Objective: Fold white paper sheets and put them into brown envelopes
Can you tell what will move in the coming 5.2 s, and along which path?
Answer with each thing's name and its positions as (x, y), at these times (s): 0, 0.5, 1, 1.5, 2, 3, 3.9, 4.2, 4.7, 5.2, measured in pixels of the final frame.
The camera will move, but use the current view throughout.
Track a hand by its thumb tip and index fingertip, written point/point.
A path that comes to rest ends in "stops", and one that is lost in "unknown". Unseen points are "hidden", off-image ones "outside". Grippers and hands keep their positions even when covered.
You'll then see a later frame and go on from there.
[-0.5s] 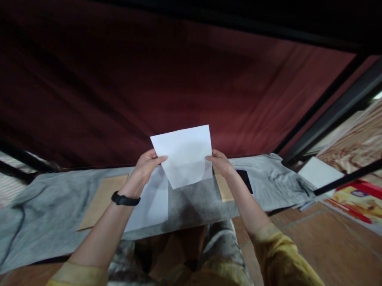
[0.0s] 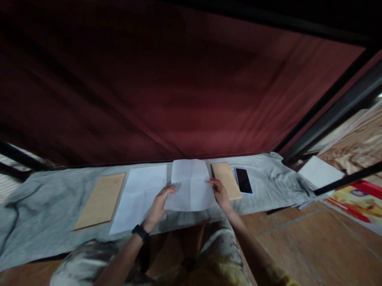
left hand: (172, 203)/(176, 194) (170, 207)/(181, 195) (172, 203)/(180, 194) (170, 198)/(178, 195) (186, 193)/(189, 182) (190, 192)/(186, 182) (190, 194)/(186, 183) (189, 194)/(186, 183) (190, 196)/(187, 185) (188, 221)/(185, 205)
right hand: (213, 188)/(209, 183) (208, 199)/(205, 195) (194, 207)/(191, 198) (191, 209)/(188, 200) (192, 194)/(190, 186) (194, 171)/(195, 165) (185, 171)/(183, 166) (189, 178)/(188, 171) (197, 190)/(199, 181) (197, 191)/(199, 181)

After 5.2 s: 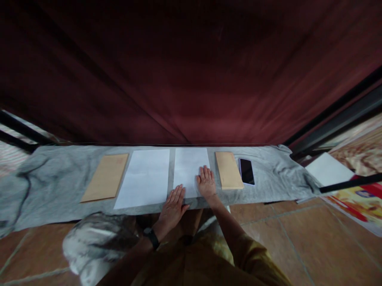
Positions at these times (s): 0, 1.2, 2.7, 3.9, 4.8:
white paper sheet: (192, 171) (192, 169) (192, 170) (192, 170) (190, 184)
left hand: (188, 204)/(186, 190) (192, 176)/(193, 168) (191, 205)/(192, 192) (190, 197)/(199, 190) (185, 214)/(194, 207)
right hand: (198, 177)/(201, 168) (198, 177)/(200, 168) (194, 186)/(193, 176) (202, 199)/(201, 188) (212, 205)/(202, 195)

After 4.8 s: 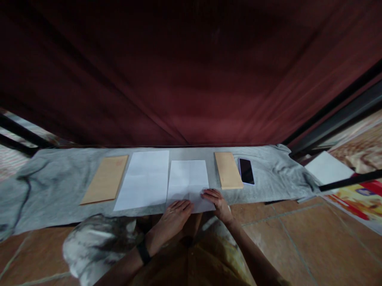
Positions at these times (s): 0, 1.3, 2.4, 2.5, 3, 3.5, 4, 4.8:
white paper sheet: (189, 184) (190, 177) (190, 186) (190, 182) (190, 175) stops
left hand: (185, 215)/(194, 208) (172, 188)/(172, 191) (171, 195)/(175, 193) (172, 192)/(174, 193) (173, 182)/(171, 186) (173, 181)/(172, 184) (174, 182)/(175, 179) (176, 191)/(178, 191)
right hand: (212, 206)/(201, 196) (207, 188)/(206, 187) (208, 195)/(204, 192) (208, 193)/(204, 191) (209, 184)/(207, 187) (208, 183)/(207, 182) (210, 183)/(208, 179) (207, 194)/(203, 191)

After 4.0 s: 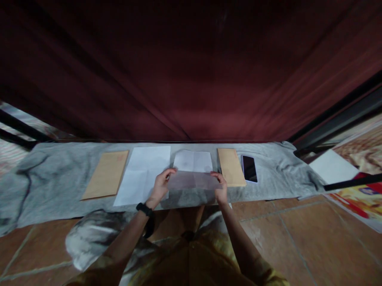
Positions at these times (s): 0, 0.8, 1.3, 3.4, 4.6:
left hand: (176, 179)/(177, 175) (178, 187)/(180, 188) (179, 175)/(177, 179) (178, 169)/(176, 170) (177, 167)/(175, 163)
right hand: (212, 181)/(210, 177) (209, 192)/(206, 188) (211, 178)/(211, 180) (210, 166)/(213, 168) (210, 164)/(214, 166)

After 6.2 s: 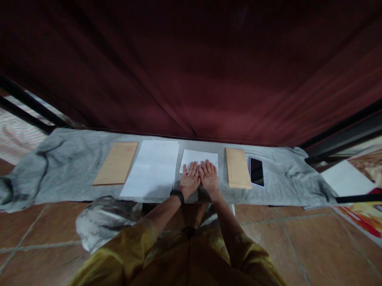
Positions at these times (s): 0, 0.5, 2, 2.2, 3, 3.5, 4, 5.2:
left hand: (198, 178)/(201, 167) (199, 182)/(198, 168) (201, 164)/(201, 156) (197, 164)/(197, 155) (195, 178)/(197, 168) (195, 178)/(197, 168) (196, 178)/(199, 169) (198, 181)/(201, 171)
right hand: (201, 171)/(201, 164) (204, 172)/(209, 164) (201, 171)/(201, 162) (201, 170)/(201, 162) (204, 170)/(207, 162) (196, 164)/(196, 158) (207, 162)/(210, 155) (200, 157)/(199, 151)

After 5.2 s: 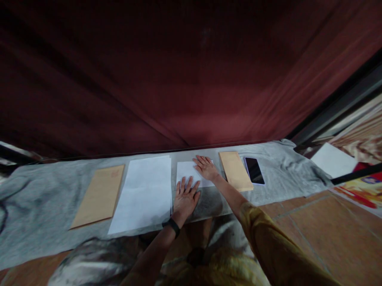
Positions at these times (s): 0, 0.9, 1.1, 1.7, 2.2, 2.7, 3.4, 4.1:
left hand: (198, 194)/(199, 182) (198, 194)/(199, 182) (198, 193)/(198, 182) (195, 180)/(192, 171) (192, 182)/(186, 172) (193, 182)/(185, 172) (190, 181)/(184, 170) (195, 184)/(191, 172)
right hand: (196, 167)/(193, 160) (199, 180)/(197, 172) (199, 179)/(197, 171) (198, 178)/(197, 170) (200, 178)/(200, 169) (205, 169)/(204, 163) (205, 163)/(203, 162) (207, 178)/(207, 179)

